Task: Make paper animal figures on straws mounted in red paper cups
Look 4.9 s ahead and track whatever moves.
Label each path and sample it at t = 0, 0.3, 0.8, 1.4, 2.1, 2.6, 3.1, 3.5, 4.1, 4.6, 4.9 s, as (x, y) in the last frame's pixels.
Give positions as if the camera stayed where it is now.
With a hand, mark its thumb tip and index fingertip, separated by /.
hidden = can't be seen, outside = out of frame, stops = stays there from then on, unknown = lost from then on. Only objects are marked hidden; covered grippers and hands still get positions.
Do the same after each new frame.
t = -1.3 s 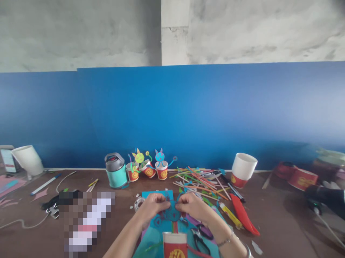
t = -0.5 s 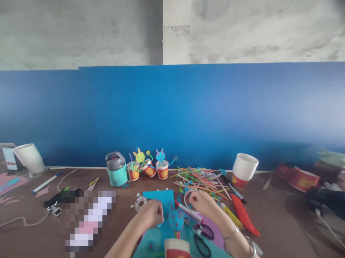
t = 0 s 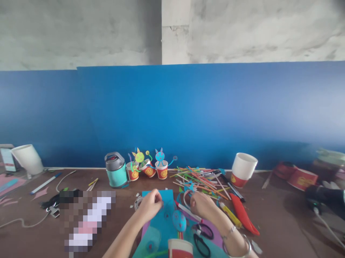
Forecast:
thin white roll of double-sided tape: (190, 199) (185, 192) (178, 188) (176, 190) (174, 191) (172, 193) (191, 191) (199, 194) stops
left hand: (158, 204)/(161, 203) (161, 208)/(164, 201) (164, 193)/(168, 191) (172, 200)/(175, 195) (170, 197)/(173, 200) (169, 198)/(172, 200) (160, 183)/(165, 186) (165, 184)/(171, 190) (169, 201)/(169, 181) (173, 199)/(172, 182) (173, 203)/(176, 186)
right hand: (196, 206)/(193, 209) (187, 200)/(188, 201) (180, 196)/(182, 198) (177, 197)/(179, 200) (176, 199)/(176, 202) (173, 198)/(177, 203) (190, 193)/(188, 197) (176, 189)/(175, 193) (175, 197)/(176, 203) (175, 189)/(178, 196) (178, 186)/(181, 192)

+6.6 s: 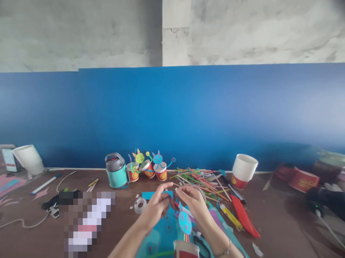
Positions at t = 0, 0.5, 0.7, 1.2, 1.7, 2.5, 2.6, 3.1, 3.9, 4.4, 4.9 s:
left hand: (172, 199)/(172, 184) (176, 205)/(178, 190) (177, 204)/(178, 190) (178, 202)/(180, 190) (171, 196)/(172, 186) (174, 195)/(171, 197) (174, 195)/(171, 197) (176, 196)/(172, 199) (177, 200)/(174, 194) (169, 193)/(167, 198) (167, 194)/(165, 199)
right hand: (176, 188)/(179, 197) (177, 188)/(179, 197) (178, 189)/(180, 198) (179, 191)/(180, 195) (178, 192)/(180, 198) (174, 195)/(174, 201) (174, 195)/(173, 201) (175, 195)/(175, 203) (176, 194)/(178, 202) (177, 191)/(174, 190) (177, 196)/(176, 201)

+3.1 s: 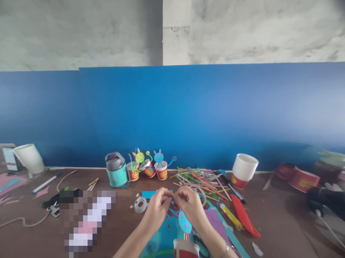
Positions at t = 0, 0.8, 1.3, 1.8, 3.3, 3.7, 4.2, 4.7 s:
small blue paper ear: (171, 193) (173, 196) (169, 191) (169, 193) (184, 197) stops
left hand: (175, 195)/(172, 198) (176, 199)/(174, 193) (168, 192)/(167, 197) (167, 193)/(165, 199) (178, 211)/(172, 210) stops
right hand: (174, 194)/(175, 202) (176, 193)/(177, 201) (177, 191)/(174, 189) (177, 195)/(176, 200) (186, 200)/(184, 199) (185, 199)/(182, 197) (185, 203)/(181, 194) (183, 205)/(180, 194)

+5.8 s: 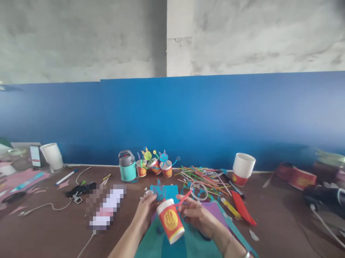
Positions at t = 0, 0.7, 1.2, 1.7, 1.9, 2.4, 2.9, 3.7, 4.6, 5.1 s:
red paper cup puppet with blue animal head and straws: (170, 220) (176, 208) (176, 233) (176, 234) (177, 234) (178, 234) (178, 234) (175, 235) (161, 219) (160, 224)
small blue paper ear: (159, 183) (176, 170) (180, 192) (177, 194) (179, 193) (180, 193) (180, 192) (178, 191) (159, 184) (166, 190)
left hand: (160, 194)/(156, 196) (164, 204)/(166, 192) (167, 201)/(168, 214) unknown
right hand: (183, 210)/(177, 199) (189, 198)/(185, 199) (185, 205)/(187, 220) (183, 207)/(189, 224) (184, 206)/(192, 223) (189, 202)/(187, 210) (187, 206)/(192, 217) (185, 203)/(183, 214) (178, 220)/(174, 213) (180, 218)/(175, 218)

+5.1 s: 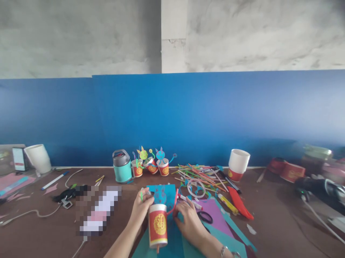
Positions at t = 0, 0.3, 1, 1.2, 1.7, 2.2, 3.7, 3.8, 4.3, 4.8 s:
red paper cup puppet with blue animal head and straws: (158, 224) (157, 220) (161, 217) stops
thin white roll of double-sided tape: (196, 188) (196, 188) (196, 188) (196, 188) (196, 188) (196, 188) (196, 188) (196, 188) (194, 185) (180, 196)
small blue paper circle: hidden hidden hidden hidden hidden hidden (172, 208) (169, 205) (158, 200) (172, 207)
left hand: (156, 195)/(150, 189) (147, 190)/(138, 183) (150, 194)/(147, 185) (149, 194)/(147, 185) (148, 194)/(148, 185) (149, 195)/(150, 186) (173, 214)/(174, 203) (170, 211)/(171, 201) (161, 199)/(162, 196) (174, 214)/(177, 198)
right hand: (178, 218)/(173, 218) (173, 223)/(169, 213) (177, 225)/(173, 221) (177, 224)/(173, 223) (178, 226)/(174, 225) (179, 224)/(175, 221) (195, 196)/(190, 194) (198, 195)/(194, 192) (195, 192)/(193, 192) (180, 209)/(177, 207)

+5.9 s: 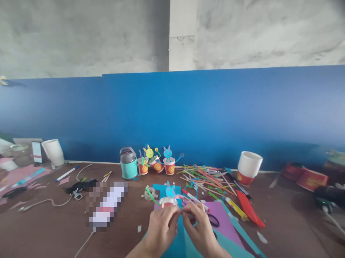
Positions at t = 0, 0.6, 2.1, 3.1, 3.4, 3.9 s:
thin white roll of double-sided tape: (184, 201) (203, 191) (209, 199) stops
small blue paper circle: hidden hidden (165, 214) (176, 208) (178, 205) (179, 207)
left hand: (177, 213)/(181, 219) (170, 197)/(171, 205) (163, 190)/(176, 194) (177, 205)/(174, 214) (172, 203)/(174, 209) (173, 207)/(177, 210)
right hand: (183, 211)/(184, 220) (200, 196)/(197, 198) (187, 210)/(188, 214) (186, 208)/(187, 204) (185, 207)/(186, 212) (183, 208)/(184, 213)

